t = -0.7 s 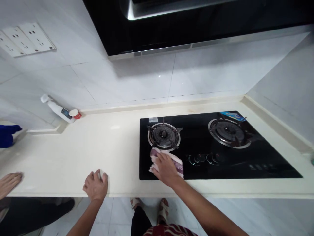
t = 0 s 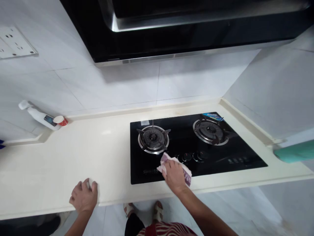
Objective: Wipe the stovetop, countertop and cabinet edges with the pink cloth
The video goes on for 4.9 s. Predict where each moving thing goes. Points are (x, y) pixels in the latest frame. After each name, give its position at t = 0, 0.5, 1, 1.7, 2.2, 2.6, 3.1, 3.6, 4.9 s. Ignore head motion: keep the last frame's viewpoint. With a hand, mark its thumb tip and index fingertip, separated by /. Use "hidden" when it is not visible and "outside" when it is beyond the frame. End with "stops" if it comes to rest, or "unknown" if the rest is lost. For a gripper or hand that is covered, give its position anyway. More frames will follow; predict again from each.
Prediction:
pink cloth with purple band: (175, 169) (171, 167) (168, 156) (174, 145) (177, 136) (169, 127) (157, 123) (149, 122) (158, 121)
left hand: (92, 181)/(87, 180) (93, 180)/(88, 179) (93, 179)/(87, 179) (91, 182)/(87, 180) (101, 162)/(98, 161) (101, 163)/(98, 162) stops
right hand: (163, 169)/(163, 164) (178, 155)/(174, 151) (165, 162)/(164, 154) (171, 143)/(174, 134) (173, 132)/(171, 127) (165, 127)/(162, 123) (153, 124)/(149, 121) (148, 126)/(142, 124) (154, 125)/(151, 121)

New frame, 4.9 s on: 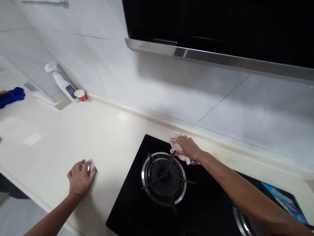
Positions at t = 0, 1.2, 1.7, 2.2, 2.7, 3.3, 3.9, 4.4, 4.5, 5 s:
pink cloth with purple band: (182, 150) (143, 137) (141, 145) (129, 156) (113, 186) (153, 233) outside outside outside (217, 221)
right hand: (175, 152)/(173, 144) (141, 128)/(142, 120) (136, 143)/(143, 136) (122, 158)/(125, 150) (108, 198)/(106, 186) outside/(151, 228) outside outside outside outside/(218, 218)

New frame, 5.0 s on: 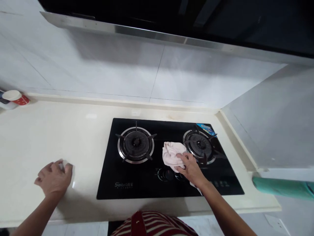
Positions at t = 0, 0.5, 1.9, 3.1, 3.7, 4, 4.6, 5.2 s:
pink cloth with purple band: (175, 157) (165, 139) (110, 121) (83, 184) (64, 227) (70, 190) (70, 190) (81, 178)
left hand: (67, 165)/(61, 163) (65, 165)/(61, 164) (66, 170)/(62, 166) (51, 176)/(56, 170) (45, 193)/(50, 186) (39, 195)/(46, 187) (45, 193)/(49, 185) (94, 174)/(94, 162)
right hand: (176, 166)/(175, 155) (163, 143)/(160, 133) (107, 126)/(105, 116) (78, 196)/(67, 185) (69, 208)/(74, 192) (114, 191)/(119, 179) (121, 210)/(128, 190) (118, 217)/(124, 192)

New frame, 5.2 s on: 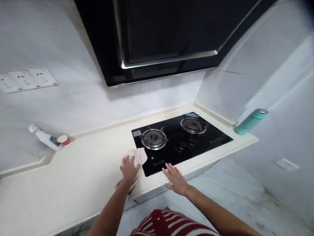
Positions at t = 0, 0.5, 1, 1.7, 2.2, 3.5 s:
pink cloth with purple band: (132, 164) (149, 174) (162, 163) (104, 197) (135, 192) (134, 194)
left hand: (138, 163)/(134, 157) (146, 171)/(145, 166) (173, 173)/(170, 162) (114, 194)/(109, 191) (147, 197)/(144, 190) (143, 209)/(143, 196)
right hand: (165, 184)/(162, 168) (185, 171)/(182, 167) (185, 170)/(183, 162) (187, 173)/(185, 164) (168, 166)/(168, 163) (163, 165)/(164, 161)

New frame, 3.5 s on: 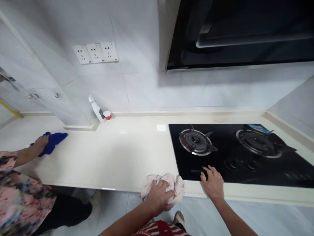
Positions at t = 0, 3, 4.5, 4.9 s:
pink cloth with purple band: (164, 187) (139, 179) (159, 181) (165, 168)
left hand: (172, 206)/(172, 193) (145, 174)/(144, 162) (164, 196)/(168, 183) (153, 164)/(154, 153)

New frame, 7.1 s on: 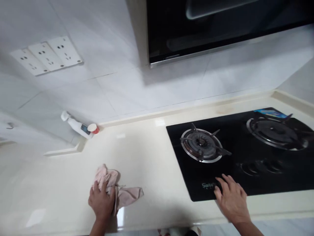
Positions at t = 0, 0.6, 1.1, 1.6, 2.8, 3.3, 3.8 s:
pink cloth with purple band: (113, 188) (162, 136) (184, 186) (181, 189) (259, 187) (312, 185) (274, 190)
left hand: (112, 184)/(108, 178) (165, 136)/(163, 130) (191, 199)/(192, 187) (158, 174)/(156, 166) (157, 172)/(154, 166) unknown
right hand: (216, 186)/(216, 178) (216, 183)/(215, 176) (217, 182)/(215, 174) (166, 201)/(167, 183) (240, 183)/(238, 170) (299, 174)/(301, 164) (242, 188)/(248, 176)

